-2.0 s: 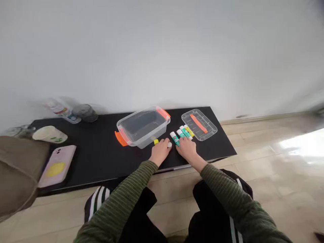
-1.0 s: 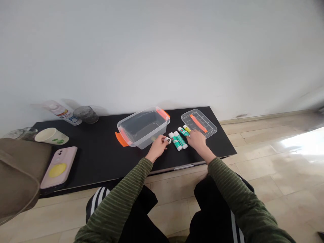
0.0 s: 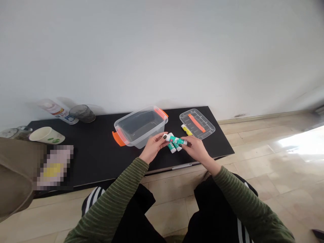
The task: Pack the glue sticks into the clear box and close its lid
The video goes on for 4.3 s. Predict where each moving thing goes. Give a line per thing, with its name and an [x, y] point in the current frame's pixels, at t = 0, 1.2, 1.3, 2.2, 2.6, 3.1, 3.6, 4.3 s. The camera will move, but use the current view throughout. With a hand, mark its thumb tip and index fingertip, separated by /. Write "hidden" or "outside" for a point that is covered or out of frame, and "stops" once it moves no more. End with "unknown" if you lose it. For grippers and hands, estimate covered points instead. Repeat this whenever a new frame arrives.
clear plastic box with orange latches: [141, 128] [141, 128] [141, 128] [141, 128] [141, 128] [141, 128] [138, 131] [130, 153]
yellow glue stick: [187, 130] [186, 129] [186, 130] [175, 141] [173, 142] [167, 143] [163, 142] [132, 168]
green and white glue stick: [178, 140] [165, 147] stops
yellow glue stick cap: hidden [157, 143] [158, 143] [162, 137] [163, 139] hidden hidden hidden
left hand: [167, 136]/[169, 134] [157, 146]/[158, 142] [156, 146]/[159, 140] [164, 136]/[163, 137] [166, 139]/[166, 138] [147, 131]/[146, 122] [119, 137]/[114, 131] [113, 167]/[108, 157]
right hand: [183, 145]/[180, 140] [187, 134]/[187, 132] [188, 134]/[188, 131] [178, 145]/[175, 140] [178, 146]/[173, 140] [170, 151]/[169, 149] [165, 151]/[163, 145] [134, 172]/[132, 168]

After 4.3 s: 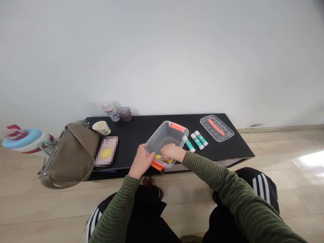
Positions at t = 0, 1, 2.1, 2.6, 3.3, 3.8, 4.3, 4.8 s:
green and white glue stick: [197, 141] [197, 141] [197, 141] [197, 141] [197, 140] [181, 128] [168, 149] [172, 150]
green and white glue stick: [201, 138] [200, 137] hidden [166, 158] [168, 156] stops
right hand: [166, 161]/[163, 158] [203, 141]/[204, 139] unknown

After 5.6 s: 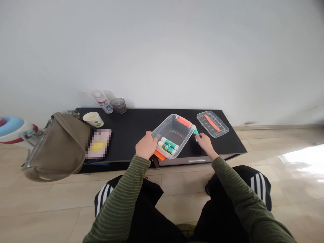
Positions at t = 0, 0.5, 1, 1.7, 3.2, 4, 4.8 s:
clear plastic box with orange latches: [172, 136] [180, 135] [185, 136] [183, 133] [187, 136] [185, 135] [184, 134]
clear lid with orange handle: [213, 124] [213, 124] [213, 124] [212, 124] [187, 131] [184, 131] [183, 131]
green and white glue stick: [196, 132] [186, 128] [185, 137] [196, 134] stops
left hand: [154, 139]/[152, 136] [165, 134]/[166, 130] [167, 131]/[169, 127] [167, 122]/[163, 127] [172, 125]/[168, 124] [169, 126]/[167, 129] [170, 131]/[167, 131]
right hand: [196, 135]/[197, 138] [191, 132]/[192, 131] [184, 135]/[186, 131] [214, 138]/[212, 137] [204, 114]/[202, 119] [203, 118]/[199, 125] [202, 129]/[200, 125]

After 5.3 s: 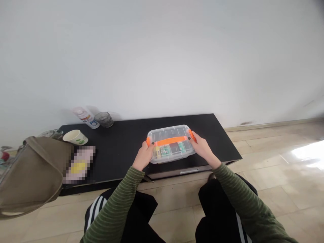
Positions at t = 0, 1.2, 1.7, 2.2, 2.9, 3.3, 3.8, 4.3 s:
clear plastic box with orange latches: [171, 146] [168, 150] [187, 181] [182, 195] [172, 190] [171, 175] hidden hidden
clear lid with orange handle: [171, 142] [168, 145] [188, 175] [182, 189] [172, 187] [171, 173] hidden hidden
pale cabinet drawer with metal handle: [190, 171] [191, 173] [197, 199] [198, 211] [199, 207] [194, 183] [190, 175] [190, 175]
left hand: [153, 143]/[151, 145] [151, 150]/[148, 153] [166, 178]/[164, 176] [165, 190]/[162, 191] [155, 189]/[155, 191] [155, 190]/[157, 192] [167, 198]/[168, 197] [165, 188]/[165, 164]
right hand: [190, 139]/[188, 133] [188, 175]/[192, 176] [193, 201]/[197, 199] [193, 213]/[200, 212] [193, 202]/[197, 203] [188, 184]/[192, 182] [184, 184]/[187, 183] [205, 178]/[198, 151]

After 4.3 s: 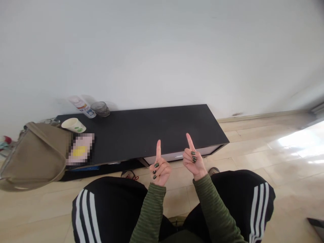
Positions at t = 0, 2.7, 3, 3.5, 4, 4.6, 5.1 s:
clear plastic box with orange latches: hidden [188, 152] [177, 136] [170, 131] [171, 130] [171, 130] [157, 126]
clear lid with orange handle: hidden [187, 147] [177, 132] [169, 127] [170, 126] [173, 125] [202, 113]
right hand: [193, 153]/[189, 134] [208, 143]/[206, 138] [196, 132]/[196, 130] [188, 129]/[186, 126] [188, 119]/[188, 117] [190, 115]/[191, 108] [209, 117]/[210, 113]

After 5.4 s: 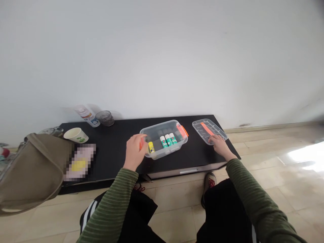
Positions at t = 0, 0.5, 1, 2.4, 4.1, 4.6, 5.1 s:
clear plastic box with orange latches: [163, 139] [161, 139] [153, 138] [144, 136] stops
yellow glue stick: [151, 147] [151, 147] [151, 147] [151, 147] [140, 132] [181, 150] [199, 136]
green and white glue stick: [173, 138] [173, 143] hidden [195, 137] stops
green and white glue stick: [169, 140] [169, 142] hidden [193, 140] [192, 141] [192, 141] hidden
green and white glue stick: [164, 142] [164, 142] [164, 142] [164, 142] [158, 129] [181, 149] [192, 145]
left hand: [145, 143]/[147, 139] [164, 155]/[159, 160] [158, 150]/[152, 157] [183, 145]/[179, 140] [165, 143]/[168, 142] [178, 141]/[177, 145] [180, 142]/[175, 141]
right hand: [216, 145]/[208, 143] [168, 142]/[168, 139] unknown

